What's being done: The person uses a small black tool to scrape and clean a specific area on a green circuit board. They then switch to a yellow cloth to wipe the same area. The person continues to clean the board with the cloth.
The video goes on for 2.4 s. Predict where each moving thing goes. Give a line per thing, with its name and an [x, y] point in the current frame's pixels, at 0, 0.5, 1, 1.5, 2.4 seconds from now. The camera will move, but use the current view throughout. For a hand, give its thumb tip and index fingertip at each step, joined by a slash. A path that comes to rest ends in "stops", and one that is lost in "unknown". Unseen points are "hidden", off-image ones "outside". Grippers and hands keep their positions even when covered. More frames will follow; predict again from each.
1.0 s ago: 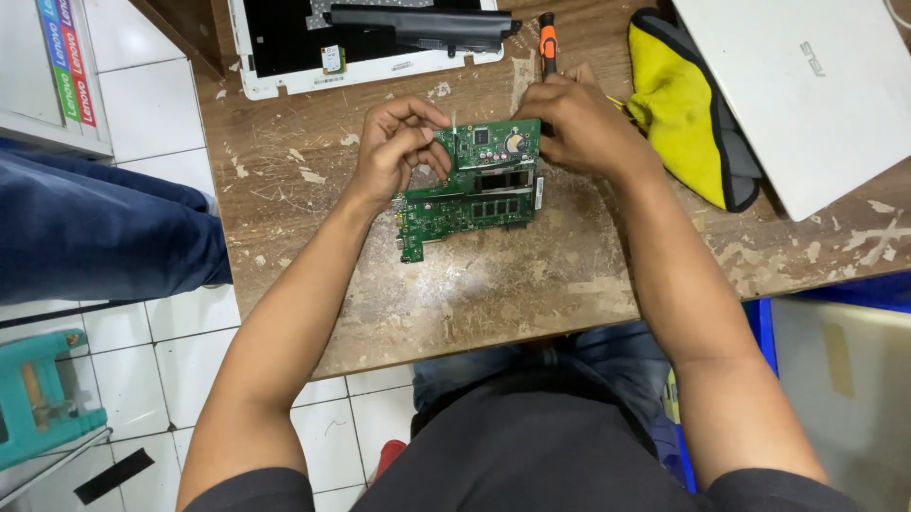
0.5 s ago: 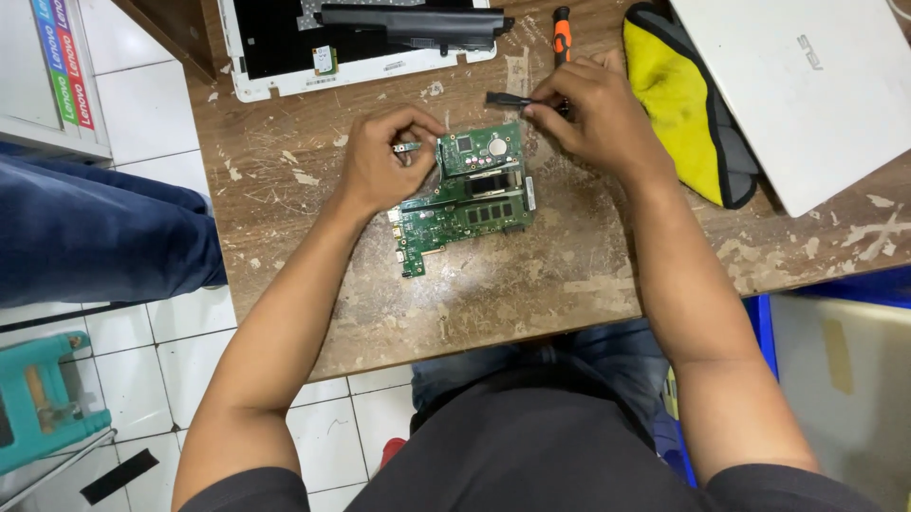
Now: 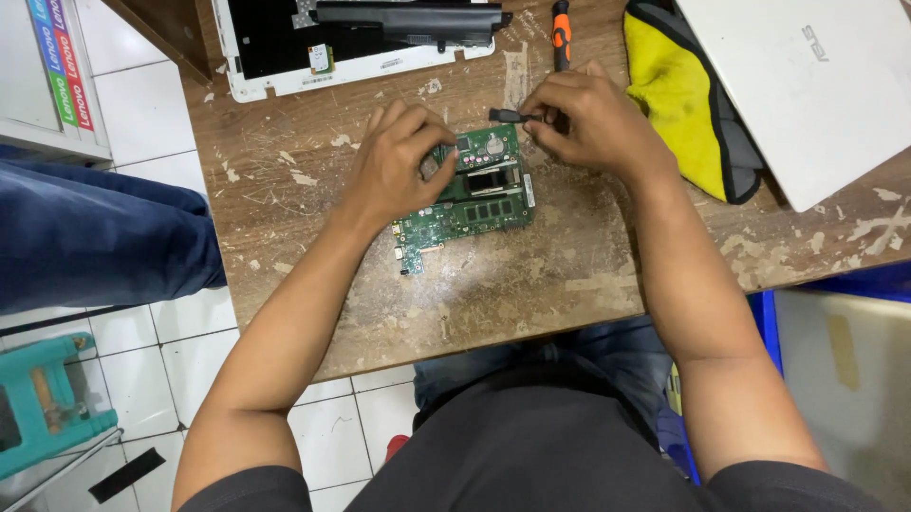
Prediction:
left hand: [461, 154]/[455, 142] [484, 196]/[488, 166] [470, 179]/[468, 166] [470, 177]/[471, 168] [462, 180]/[466, 175]
right hand: [525, 133]/[524, 118] [510, 135]/[513, 109] [500, 170]/[499, 164] stops

